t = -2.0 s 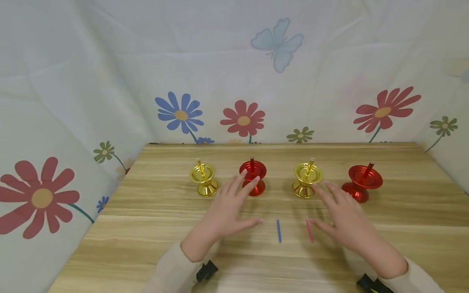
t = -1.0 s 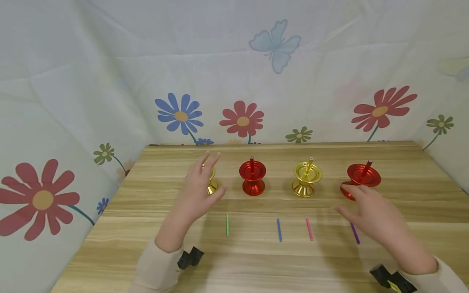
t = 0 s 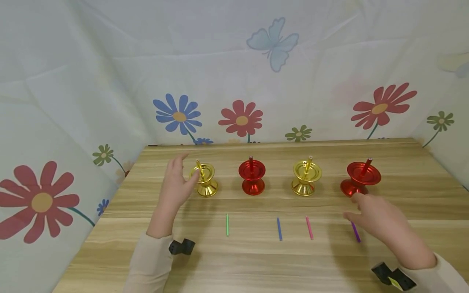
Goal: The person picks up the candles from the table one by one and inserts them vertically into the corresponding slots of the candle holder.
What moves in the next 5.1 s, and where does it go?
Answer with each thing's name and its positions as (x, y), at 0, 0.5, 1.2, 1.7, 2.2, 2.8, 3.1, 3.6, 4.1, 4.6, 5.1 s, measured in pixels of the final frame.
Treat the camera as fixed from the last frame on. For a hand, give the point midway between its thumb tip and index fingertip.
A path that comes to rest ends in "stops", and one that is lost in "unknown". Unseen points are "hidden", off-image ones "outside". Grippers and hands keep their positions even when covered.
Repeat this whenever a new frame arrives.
purple candle: (356, 233) (356, 233) (356, 233) (354, 234) (354, 233) (347, 224) (347, 223) (342, 211) (333, 203) (321, 194) (306, 185)
left hand: (190, 162) (185, 167) (189, 172) (192, 174) stops
right hand: (340, 209) (340, 218) (343, 223) (344, 224) (342, 224) (344, 224) (344, 225) (336, 214) (325, 206) (315, 198) (299, 187)

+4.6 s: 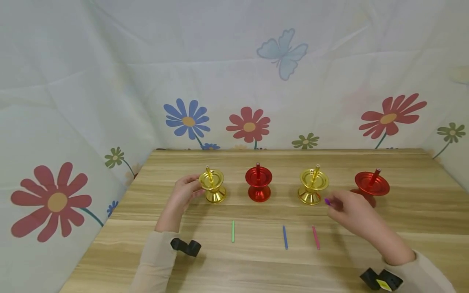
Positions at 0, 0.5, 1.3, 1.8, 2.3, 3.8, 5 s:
purple candle: (328, 203) (313, 193) (282, 184) (267, 182) (258, 181) (222, 164) (207, 160)
right hand: (322, 206) (306, 195) (274, 181) (259, 178) (249, 177) (215, 162) (201, 158)

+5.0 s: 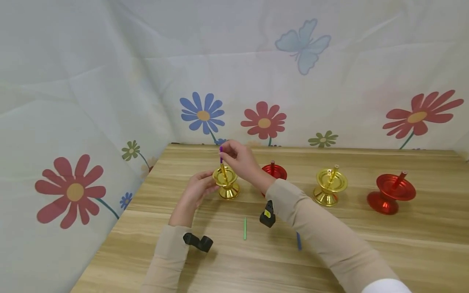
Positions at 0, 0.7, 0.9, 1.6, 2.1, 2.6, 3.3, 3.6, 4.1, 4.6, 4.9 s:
left hand: (213, 174) (213, 173) (213, 173) (213, 173) (213, 173) (212, 174) (211, 174) (205, 172) (199, 167) (210, 167) (221, 170)
right hand: (216, 153) (215, 154) (215, 154) (214, 155) (214, 155) (214, 156) (215, 157) (219, 155) (237, 152) (253, 163) (266, 168)

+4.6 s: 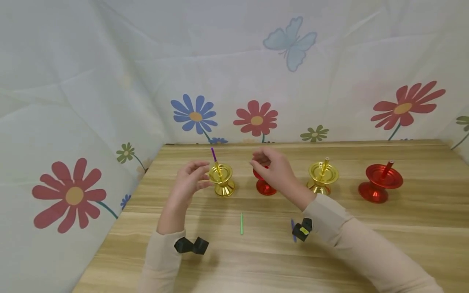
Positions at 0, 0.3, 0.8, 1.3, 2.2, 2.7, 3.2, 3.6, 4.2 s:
left hand: (205, 165) (215, 168) (231, 166) (241, 161) (244, 160) (249, 162) (251, 166) stops
right hand: (246, 159) (259, 164) (279, 172) (295, 179) (310, 205) (316, 217) (319, 224) (320, 226) (322, 227)

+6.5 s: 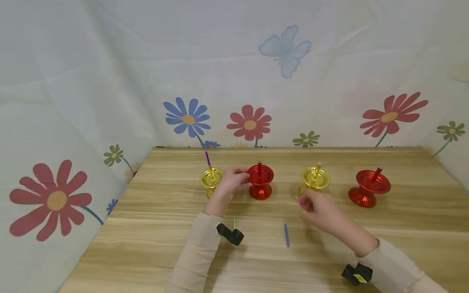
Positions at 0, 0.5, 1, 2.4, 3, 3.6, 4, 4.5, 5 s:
pink candle: (300, 202) (298, 195) (296, 187) (276, 169) (270, 162) (265, 156) (262, 156) stops
right hand: (295, 206) (292, 198) (289, 190) (269, 168) (264, 160) (259, 154) (257, 154) stops

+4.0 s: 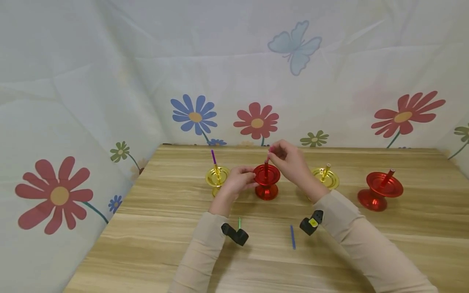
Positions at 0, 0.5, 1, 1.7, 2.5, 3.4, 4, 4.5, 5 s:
left hand: (251, 172) (251, 171) (251, 171) (251, 171) (249, 173) (257, 180) (269, 191) (275, 198) (283, 210)
right hand: (263, 153) (263, 153) (260, 152) (261, 155) (268, 153) (311, 160) (330, 159) (335, 164) (332, 170)

